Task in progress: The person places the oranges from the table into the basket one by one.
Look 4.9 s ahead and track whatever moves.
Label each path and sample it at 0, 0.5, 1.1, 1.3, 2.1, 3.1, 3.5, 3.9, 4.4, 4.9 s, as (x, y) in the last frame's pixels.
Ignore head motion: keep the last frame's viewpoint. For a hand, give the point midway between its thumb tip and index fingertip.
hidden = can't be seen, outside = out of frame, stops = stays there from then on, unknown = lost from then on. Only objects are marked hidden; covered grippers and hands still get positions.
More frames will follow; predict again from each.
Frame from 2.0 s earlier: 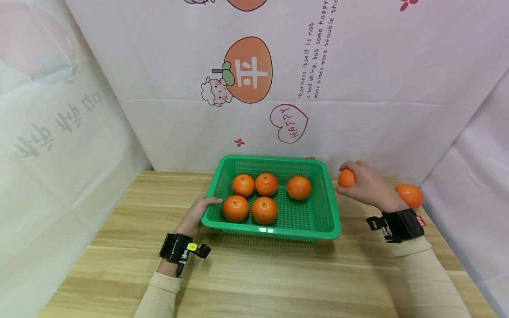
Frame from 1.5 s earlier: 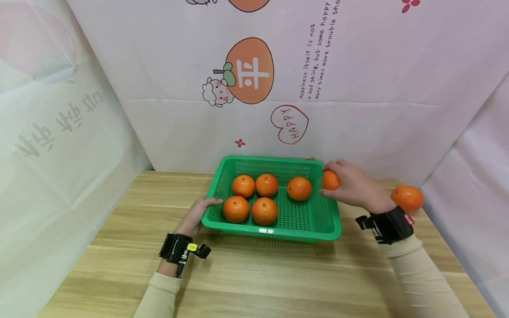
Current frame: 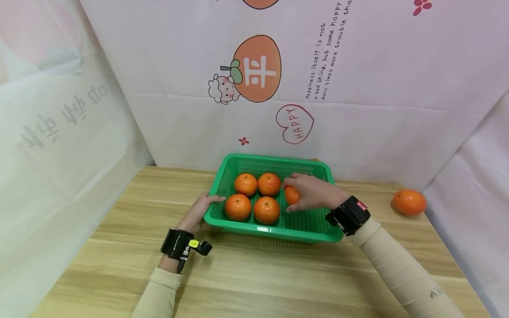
orange: (295, 194) (294, 200) (298, 210) (298, 211) (299, 212) (303, 217) stops
right hand: (290, 202) (288, 208) (292, 217) (292, 218) (293, 218) (297, 203) (304, 198) (312, 196) (326, 179) (346, 179)

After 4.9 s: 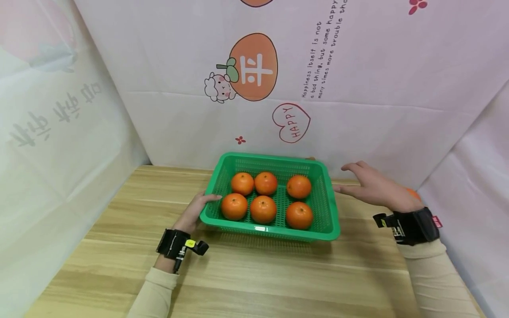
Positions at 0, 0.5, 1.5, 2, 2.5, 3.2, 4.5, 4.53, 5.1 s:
orange: (406, 200) (406, 200) (406, 200) (402, 201) (400, 205) (393, 205) (376, 183) (376, 183) (364, 174)
right hand: (342, 178) (358, 181) (388, 187) (397, 193) (393, 202) (388, 205) (369, 186) (368, 185) (357, 176)

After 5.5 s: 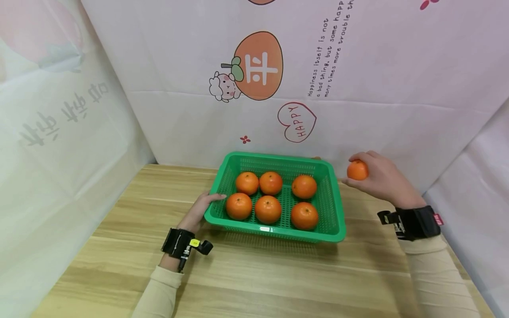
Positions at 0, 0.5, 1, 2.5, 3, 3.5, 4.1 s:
orange: (360, 170) (340, 172) (322, 174) (288, 189) (287, 192) (286, 193) hidden
right hand: (352, 172) (331, 173) (314, 174) (282, 196) (281, 199) (280, 195) unknown

